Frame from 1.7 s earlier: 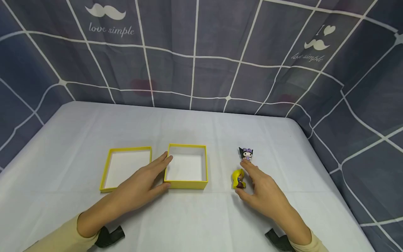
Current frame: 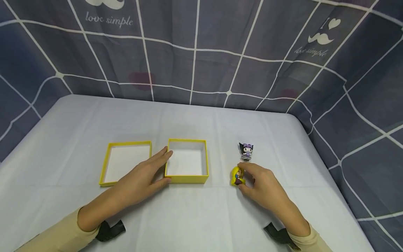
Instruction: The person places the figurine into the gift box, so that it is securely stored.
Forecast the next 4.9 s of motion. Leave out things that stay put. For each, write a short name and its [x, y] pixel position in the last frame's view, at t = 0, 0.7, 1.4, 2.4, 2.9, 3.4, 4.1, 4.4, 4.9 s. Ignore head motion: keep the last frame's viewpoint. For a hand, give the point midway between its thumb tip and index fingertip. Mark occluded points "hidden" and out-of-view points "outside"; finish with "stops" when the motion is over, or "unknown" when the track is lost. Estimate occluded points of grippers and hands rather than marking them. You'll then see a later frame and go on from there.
yellow-haired princess figurine: [238, 176] [234, 170] [225, 161] [203, 161] [191, 163] [183, 164] [178, 163] [177, 165] [175, 168]
right hand: [238, 177] [234, 171] [225, 162] [201, 162] [188, 164] [180, 164] [174, 164] [173, 166] [172, 169]

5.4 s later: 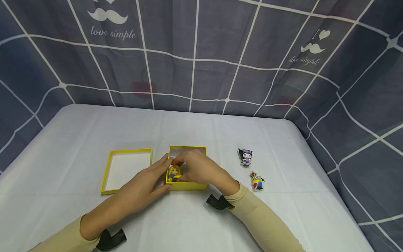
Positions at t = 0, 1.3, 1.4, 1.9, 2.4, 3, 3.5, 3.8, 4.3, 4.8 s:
right hand: [172, 176] [172, 175] [172, 174] [183, 168] [196, 164] [226, 155] [242, 155] [245, 155] [246, 157] [244, 160]

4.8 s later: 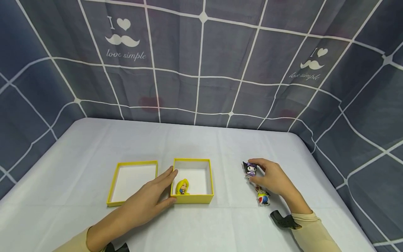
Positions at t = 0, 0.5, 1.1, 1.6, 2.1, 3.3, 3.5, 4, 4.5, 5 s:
black and purple Kuromi figurine: [251, 170] [251, 171] [251, 169] [243, 167] [235, 166] [209, 171] [205, 172] [198, 172] [195, 172] [193, 174]
right hand: [249, 171] [249, 172] [248, 171] [240, 169] [233, 169] [205, 175] [201, 175] [194, 175] [190, 175] [188, 177]

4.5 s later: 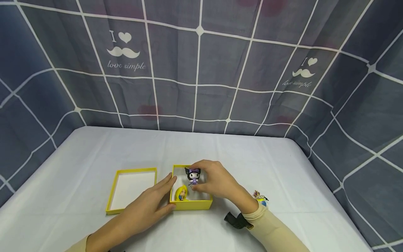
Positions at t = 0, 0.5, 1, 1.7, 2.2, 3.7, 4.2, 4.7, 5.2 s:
right hand: [188, 180] [186, 181] [186, 184] [185, 188] [185, 187] [187, 186] [194, 183] [203, 183] [218, 184]

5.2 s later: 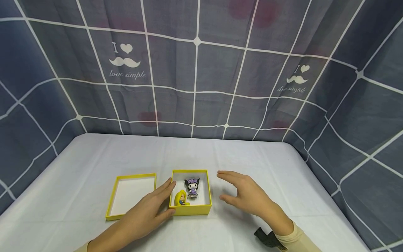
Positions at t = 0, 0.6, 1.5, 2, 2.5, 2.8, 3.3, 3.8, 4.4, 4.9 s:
yellow, red and blue figurine: [260, 204] [260, 204] [260, 204] [261, 206] [261, 206] [260, 205] [253, 198] [243, 193] [226, 191] [208, 192]
right hand: [217, 187] [234, 190] [253, 201] [256, 208] [257, 208] [256, 208] [250, 200] [239, 196] [220, 194] [202, 195]

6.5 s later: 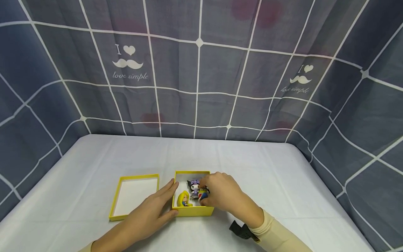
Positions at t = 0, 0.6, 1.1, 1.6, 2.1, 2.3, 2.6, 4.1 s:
right hand: [198, 198] [200, 202] [200, 204] [199, 204] [196, 199] [195, 196] [188, 190] [139, 194]

